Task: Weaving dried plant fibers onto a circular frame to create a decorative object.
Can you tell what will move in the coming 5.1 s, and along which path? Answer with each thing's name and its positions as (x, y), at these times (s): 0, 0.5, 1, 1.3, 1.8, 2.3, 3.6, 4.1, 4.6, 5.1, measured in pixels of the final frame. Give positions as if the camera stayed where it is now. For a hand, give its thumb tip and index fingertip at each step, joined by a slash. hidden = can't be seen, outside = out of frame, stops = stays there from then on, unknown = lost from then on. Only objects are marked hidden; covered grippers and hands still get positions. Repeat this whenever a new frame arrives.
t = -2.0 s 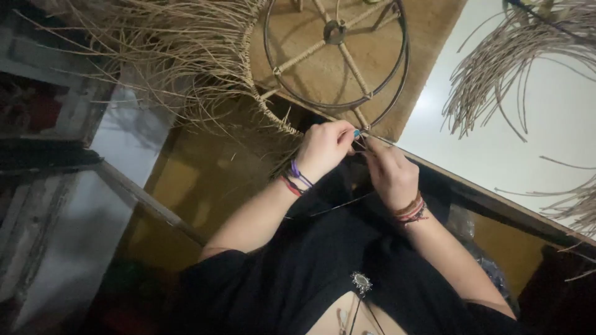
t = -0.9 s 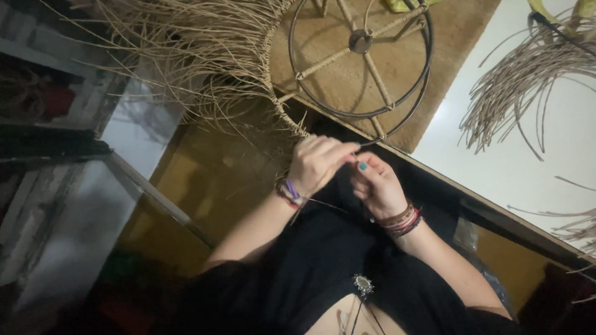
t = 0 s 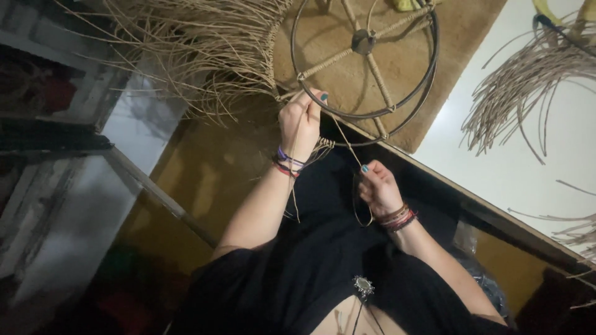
round wire frame with fiber fringe: (362, 42) (362, 42) (358, 39) (359, 37) (359, 37) (349, 44) (355, 43) (354, 43) (353, 46) (348, 44)
single dried fiber strand: (346, 144) (344, 164) (334, 162) (337, 159) (311, 154) (276, 154) hidden hidden hidden hidden
left hand: (321, 92)/(325, 98) (340, 184)/(337, 202) (339, 163)/(336, 155) (339, 155)/(341, 169) (289, 172)/(309, 149) (261, 195)/(260, 149) (307, 145)/(306, 122) (318, 129)/(280, 98) (294, 124)/(253, 99) (383, 178)/(401, 172)
right hand: (363, 169)/(365, 172) (338, 199)/(338, 204) (339, 148)/(339, 141) (339, 145)/(340, 142) (333, 146)/(340, 145) (319, 144)/(326, 145) (315, 147)/(320, 139) (318, 145)/(324, 134) (316, 147)/(317, 138) (387, 163)/(388, 153)

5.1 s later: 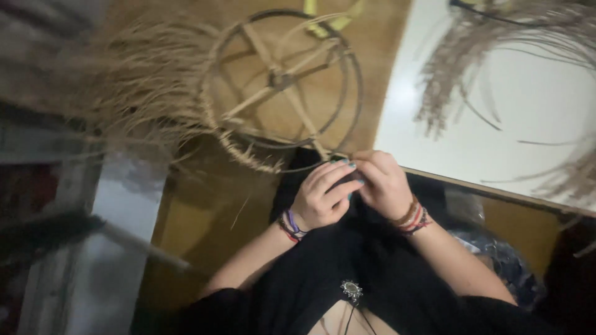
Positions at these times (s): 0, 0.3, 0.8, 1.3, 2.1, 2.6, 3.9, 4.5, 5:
curved bundle of dried fibers: (512, 28) (512, 28) outside outside (539, 54) (531, 57) (510, 41) stops
thin black cord: (498, 18) (498, 18) (498, 18) (501, 30) outside outside outside outside hidden
single dried fiber strand: hidden hidden hidden hidden hidden hidden (466, 111) (401, 171) (430, 203)
left hand: (349, 191)/(363, 182) (440, 166)/(458, 150) (510, 77)/(486, 11) (457, 66)/(463, 41) (413, 102)/(425, 69) (440, 139)/(430, 95) (462, 79)/(477, 73) (393, 113)/(401, 98) (384, 183)/(402, 180)
right hand: (351, 174)/(349, 164) (481, 164)/(486, 146) (500, 143)/(528, 119) (521, 48)/(528, 47) (481, 19)/outside (493, 109)/(530, 75) (470, 134)/(468, 126) (434, 175)/(416, 167) (471, 152)/(448, 149)

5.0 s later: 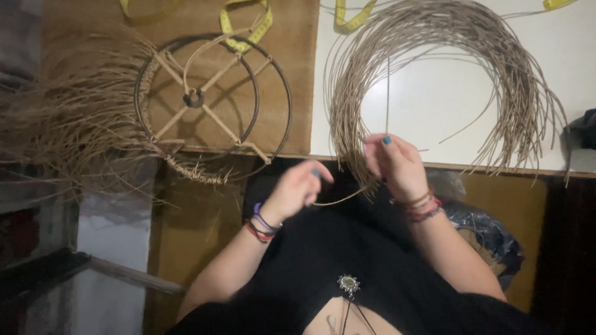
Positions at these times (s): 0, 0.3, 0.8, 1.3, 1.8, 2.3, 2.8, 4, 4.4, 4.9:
single dried fiber strand: (359, 193) (341, 190) (297, 250) (295, 229) (283, 207) (271, 211) (276, 224) (252, 184) (239, 190) (236, 191)
left hand: (317, 180)/(331, 175) (327, 205)/(339, 194) (278, 155)/(298, 156) (274, 159)/(293, 162) (196, 152)/(200, 146) (180, 169)/(187, 171) (244, 206)/(262, 192) (255, 168)/(260, 171) (246, 189)/(251, 182) (235, 202)/(241, 187)
right hand: (384, 138)/(366, 139) (353, 148)/(337, 154) (331, 194)/(316, 194) (316, 199)/(307, 203) (347, 225)/(348, 230) (343, 212)/(343, 217) (316, 202)/(306, 201) (276, 181)/(270, 176) (273, 182)/(269, 188) (274, 182)/(270, 186)

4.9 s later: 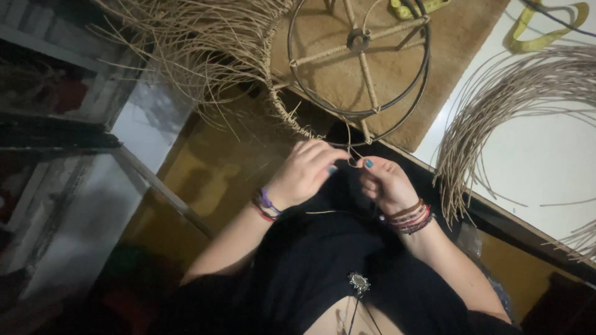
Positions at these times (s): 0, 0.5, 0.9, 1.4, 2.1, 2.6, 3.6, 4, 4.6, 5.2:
single dried fiber strand: (352, 156) (349, 165) (354, 148) (345, 143) (350, 184) (335, 190) (310, 164) (310, 164) (310, 164) hidden
single dried fiber strand: hidden hidden hidden hidden hidden hidden hidden (512, 119) outside (548, 204)
left hand: (335, 165)/(347, 154) (346, 180)/(350, 145) (344, 133)/(351, 133) (322, 100)/(326, 102) (325, 161)/(339, 149) (318, 138)/(327, 133) (436, 201)/(443, 193) (476, 191)/(480, 190) (480, 159)/(503, 160) (507, 93)/(524, 90)
right hand: (366, 163)/(357, 165) (359, 164)/(350, 165) (365, 160)/(361, 157) (360, 171)/(359, 174) (345, 175)/(341, 183) (358, 147)/(356, 140) (515, 140)/(520, 126) (515, 120)/(508, 120) outside/(580, 140) (546, 228)/(531, 231)

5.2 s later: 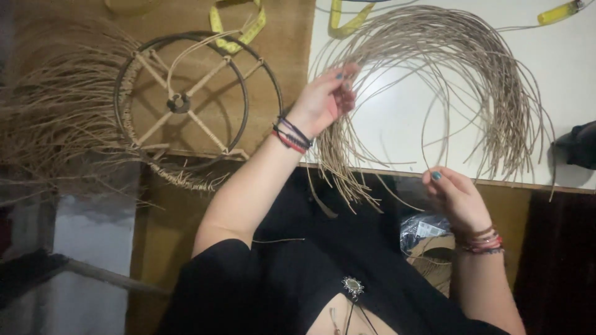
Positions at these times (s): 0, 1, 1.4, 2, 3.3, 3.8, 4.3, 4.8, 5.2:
single dried fiber strand: (426, 154) (304, 224) (289, 209) (274, 196) (252, 215) (259, 197) (251, 193) (235, 195) (233, 186)
left hand: (344, 77)/(356, 69) (322, 180)/(334, 181) (279, 175)/(290, 166) (183, 156)/(183, 145) (247, 185)/(245, 185) (246, 198)/(251, 193) (235, 199)/(241, 195) (235, 214)/(235, 198) (196, 165)/(201, 163)
right hand: (434, 175)/(424, 183) (324, 207)/(320, 213) (312, 204)/(307, 211) (340, 203)/(331, 209) (244, 185)/(233, 164) (266, 207)/(274, 204) (265, 190)/(260, 194) (250, 198)/(245, 201) (259, 197)/(264, 201)

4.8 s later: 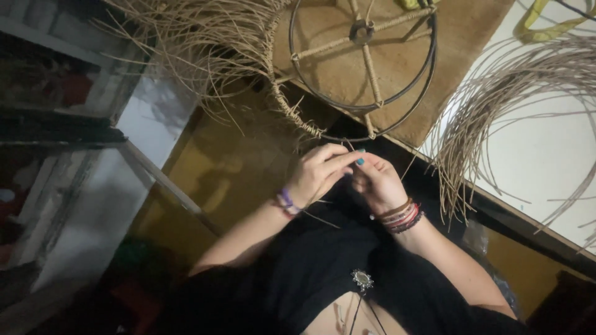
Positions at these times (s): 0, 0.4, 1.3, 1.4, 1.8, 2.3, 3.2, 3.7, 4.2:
single dried fiber strand: (351, 151) (344, 141) (346, 190) (342, 190) (340, 154) (333, 184) hidden hidden hidden
single dried fiber strand: hidden hidden hidden hidden hidden hidden hidden (508, 116) (550, 163)
left hand: (352, 168)/(361, 153) (328, 103)/(334, 104) (331, 152)/(336, 147) (339, 140)/(351, 135) (342, 142)/(344, 133) (331, 138)/(334, 133) (419, 163)/(427, 155) (491, 171)/(502, 155) (506, 154)/(513, 159)
right hand: (356, 160)/(349, 161) (357, 164)/(360, 169) (340, 175)/(339, 179) (347, 180)/(351, 179) (356, 142)/(359, 137) (355, 141)/(358, 135) (478, 161)/(473, 151) (509, 123)/(508, 115) outside/(563, 168)

